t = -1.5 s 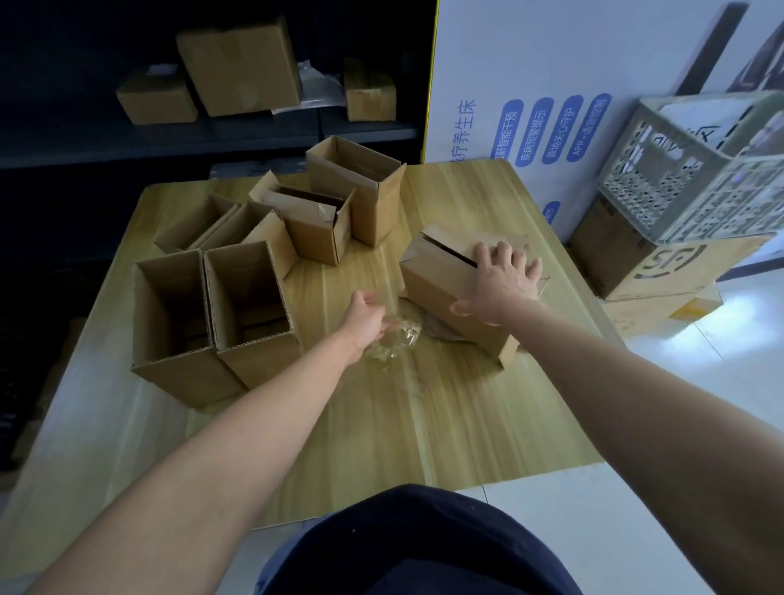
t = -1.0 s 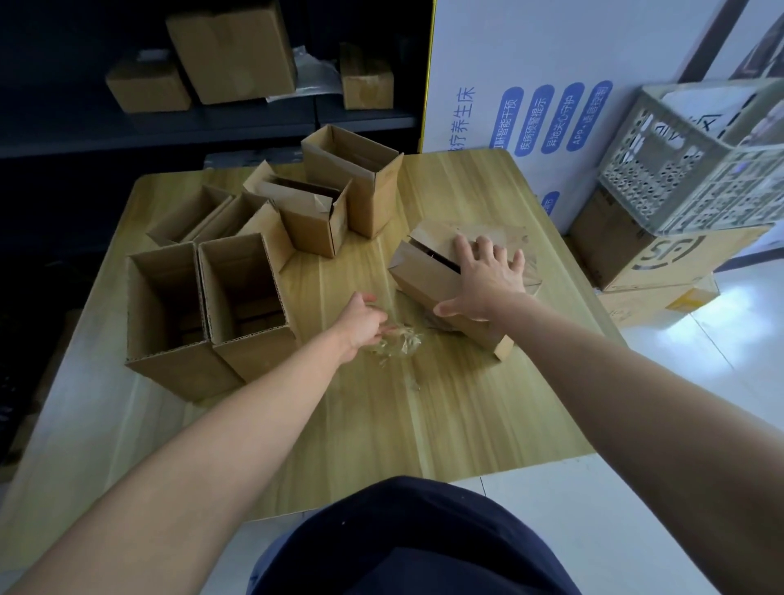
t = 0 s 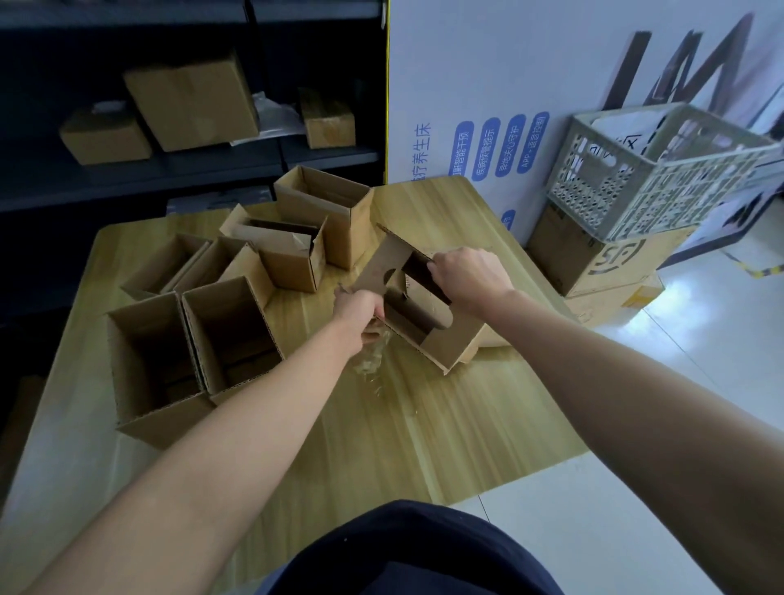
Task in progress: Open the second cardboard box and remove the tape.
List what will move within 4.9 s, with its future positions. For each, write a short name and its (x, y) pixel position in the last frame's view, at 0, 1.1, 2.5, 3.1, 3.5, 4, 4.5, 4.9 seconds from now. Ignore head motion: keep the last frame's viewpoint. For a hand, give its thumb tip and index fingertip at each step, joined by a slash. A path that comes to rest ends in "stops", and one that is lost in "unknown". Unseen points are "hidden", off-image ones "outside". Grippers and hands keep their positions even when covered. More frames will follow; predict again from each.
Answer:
cardboard box with thumb notch: (416, 301) (395, 266) (434, 328) (503, 341) (487, 342) stops
crumpled clear tape: (371, 352) (362, 354) hidden (369, 358) (383, 349) (369, 353) (373, 356) (382, 365)
left hand: (381, 313)/(362, 295) (322, 281)/(331, 285) (378, 308)/(379, 313) (368, 330)/(364, 319) (367, 316)/(367, 309) (359, 303)/(360, 291) (342, 283)/(333, 268) (341, 280)/(338, 272)
right hand: (433, 254)/(447, 275) (432, 261)/(490, 232) (464, 302)/(477, 306) (548, 305)/(556, 303) (404, 321)/(400, 311) (385, 318)/(386, 320) (375, 299)/(373, 303) (414, 306)/(410, 307)

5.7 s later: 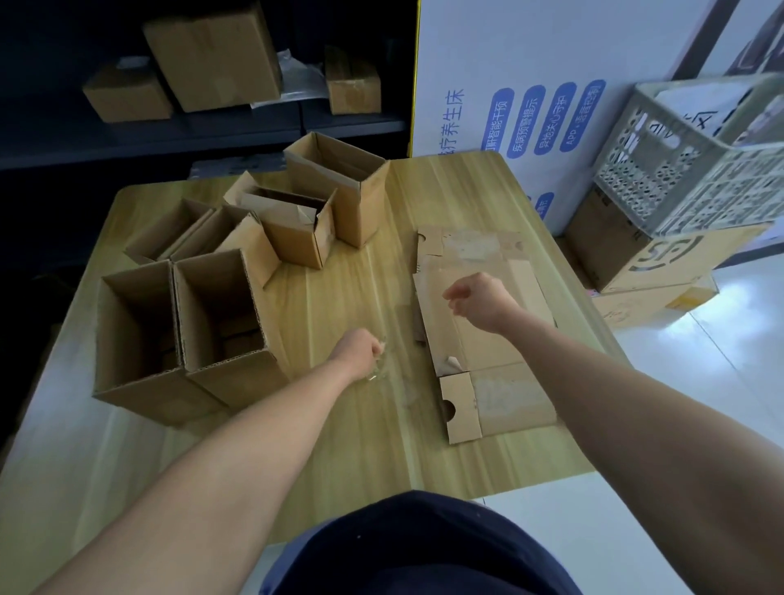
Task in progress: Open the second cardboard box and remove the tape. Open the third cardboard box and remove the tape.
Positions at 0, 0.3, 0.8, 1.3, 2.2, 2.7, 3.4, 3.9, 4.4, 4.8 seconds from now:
cardboard box with thumb notch: (488, 350) (488, 350) (503, 345) (493, 281) (479, 248) (485, 229) (483, 238) stops
plain brown cardboard box: (229, 325) (229, 325) (229, 325) (229, 325) (229, 325) (229, 325) (229, 325) (253, 312) (420, 276) (519, 372)
left hand: (360, 355)/(381, 359) (363, 342)/(363, 318) (452, 348)/(437, 340) (446, 286)/(413, 271) (443, 266)/(432, 243) (438, 235)/(422, 210) (197, 259)/(203, 235) (170, 264)/(176, 252) (356, 278)/(358, 281) (469, 294)/(468, 294)
right hand: (464, 299)/(447, 296) (508, 295)/(496, 292) (530, 351)/(545, 347) (521, 287)/(538, 276) (511, 259)/(524, 248) (500, 220)/(502, 202) (229, 368)/(223, 333) (242, 270)/(245, 268) (441, 231)/(452, 227) (617, 337)/(619, 342)

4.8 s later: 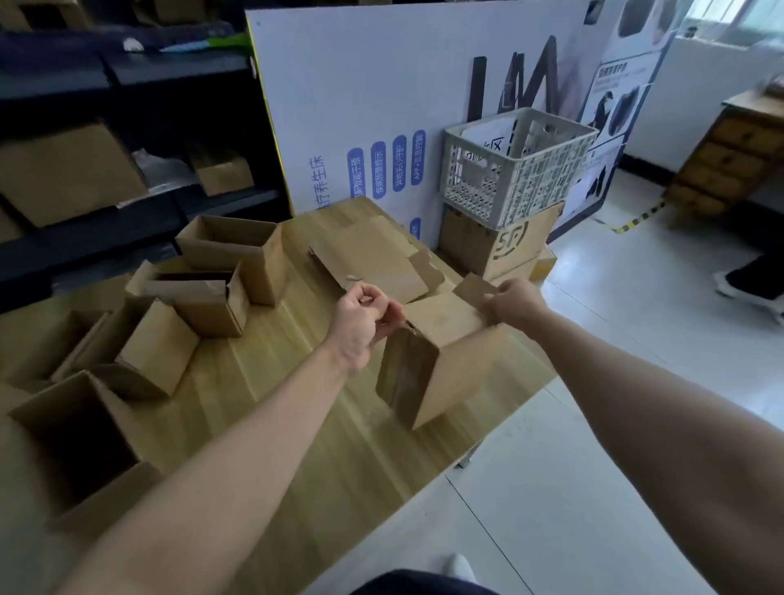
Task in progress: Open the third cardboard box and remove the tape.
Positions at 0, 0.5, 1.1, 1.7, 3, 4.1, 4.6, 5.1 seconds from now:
plain brown cardboard box: (441, 353) (473, 357) (477, 368) (471, 351) (471, 358) (472, 349) (472, 349) (484, 348)
left hand: (383, 299)/(383, 298) (428, 290)/(430, 282) (474, 327)/(449, 320) (393, 330)/(377, 321) (458, 320)/(427, 313) (319, 401)/(328, 394) (310, 385)/(309, 373) (451, 303)/(434, 318)
right hand: (489, 298)/(493, 301) (476, 347)/(450, 290) (489, 361)/(485, 307) (484, 359)/(484, 302) (455, 359)/(460, 312) (458, 351)/(464, 305) (456, 351)/(465, 306) (501, 306)/(522, 306)

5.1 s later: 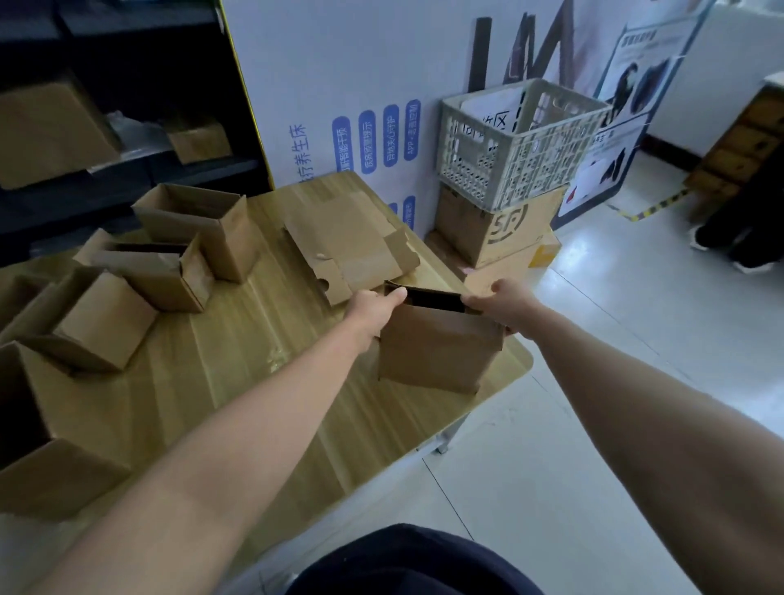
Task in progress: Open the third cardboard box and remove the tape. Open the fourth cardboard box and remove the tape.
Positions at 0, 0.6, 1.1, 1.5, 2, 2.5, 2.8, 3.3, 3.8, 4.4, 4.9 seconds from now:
plain brown cardboard box: (439, 340) (438, 331) (409, 309) (410, 307) (422, 340) (422, 348) (421, 349) (417, 333) (432, 385) stops
plain brown cardboard box: (51, 429) (51, 429) (51, 429) (51, 429) (51, 429) (51, 429) (51, 429) (51, 429) (51, 429) (65, 436) (217, 309)
left hand: (406, 290)/(391, 304) (397, 316)/(400, 295) (383, 310)/(345, 290) (347, 277)/(351, 282) (342, 309)/(350, 299) (388, 366)/(376, 344) (395, 379)/(386, 342) (394, 355)/(388, 321) (142, 321)/(149, 296) outside (111, 323)/(106, 295)
right hand: (459, 295)/(487, 296) (459, 309)/(490, 283) (462, 272)/(451, 275) (472, 284)/(463, 289) (440, 319)/(467, 318) (452, 321)/(450, 300) (434, 360)/(424, 330) (435, 339)/(425, 317) (185, 338)/(175, 305) outside/(8, 418) (189, 257)/(190, 280)

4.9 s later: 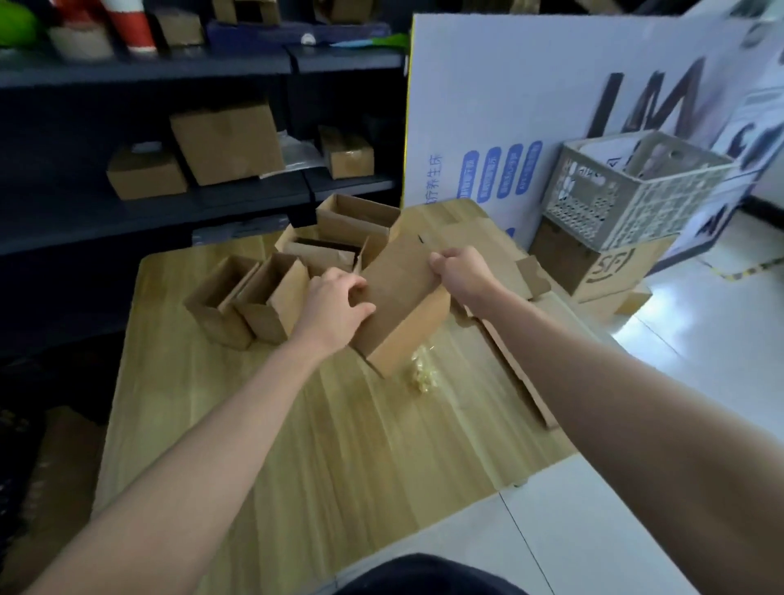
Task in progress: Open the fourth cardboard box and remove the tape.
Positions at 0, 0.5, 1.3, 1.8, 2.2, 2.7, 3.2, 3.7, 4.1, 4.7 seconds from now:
plain brown cardboard box: (398, 304) (552, 340) (554, 370) (551, 370) (554, 370) stops
left hand: (374, 299)/(363, 276) (538, 313)/(527, 300) (548, 337)/(546, 342) (541, 332)/(533, 333) (549, 337)/(540, 327) (554, 339)/(551, 340) (572, 342)/(555, 331) (598, 341)/(569, 321) (594, 336)/(568, 323) (574, 326)/(572, 328)
right hand: (432, 255)/(426, 274) (622, 308)/(606, 314) (587, 374)/(577, 314) stops

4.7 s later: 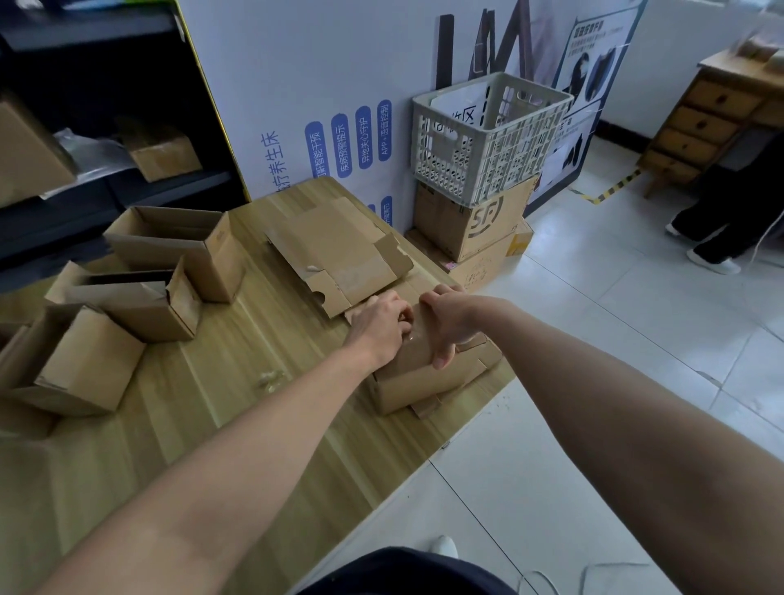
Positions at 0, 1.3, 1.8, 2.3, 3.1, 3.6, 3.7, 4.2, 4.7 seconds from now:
crumpled clear tape: (271, 380) (271, 380) (271, 380) (271, 380) (271, 380) (271, 380) (271, 380) (265, 411) (262, 404)
plain brown cardboard box: (423, 358) (416, 353) (366, 301) (361, 325) (385, 333) (402, 304) (391, 302) (360, 314) (336, 332)
left hand: (408, 317)/(409, 318) (362, 344)/(348, 347) (300, 291)/(293, 288) (313, 299)/(309, 300) (316, 305)/(315, 306) (235, 339)/(227, 327) (250, 362)/(250, 351) (280, 408)/(272, 398) (270, 411)/(264, 390)
right hand: (425, 364)/(419, 300) (431, 365)/(415, 292) (380, 325)/(389, 234) (386, 356)/(399, 270) (392, 360)/(390, 287) (406, 339)/(412, 266) (395, 337)/(404, 264) (371, 348)/(368, 271) (351, 360)/(341, 291)

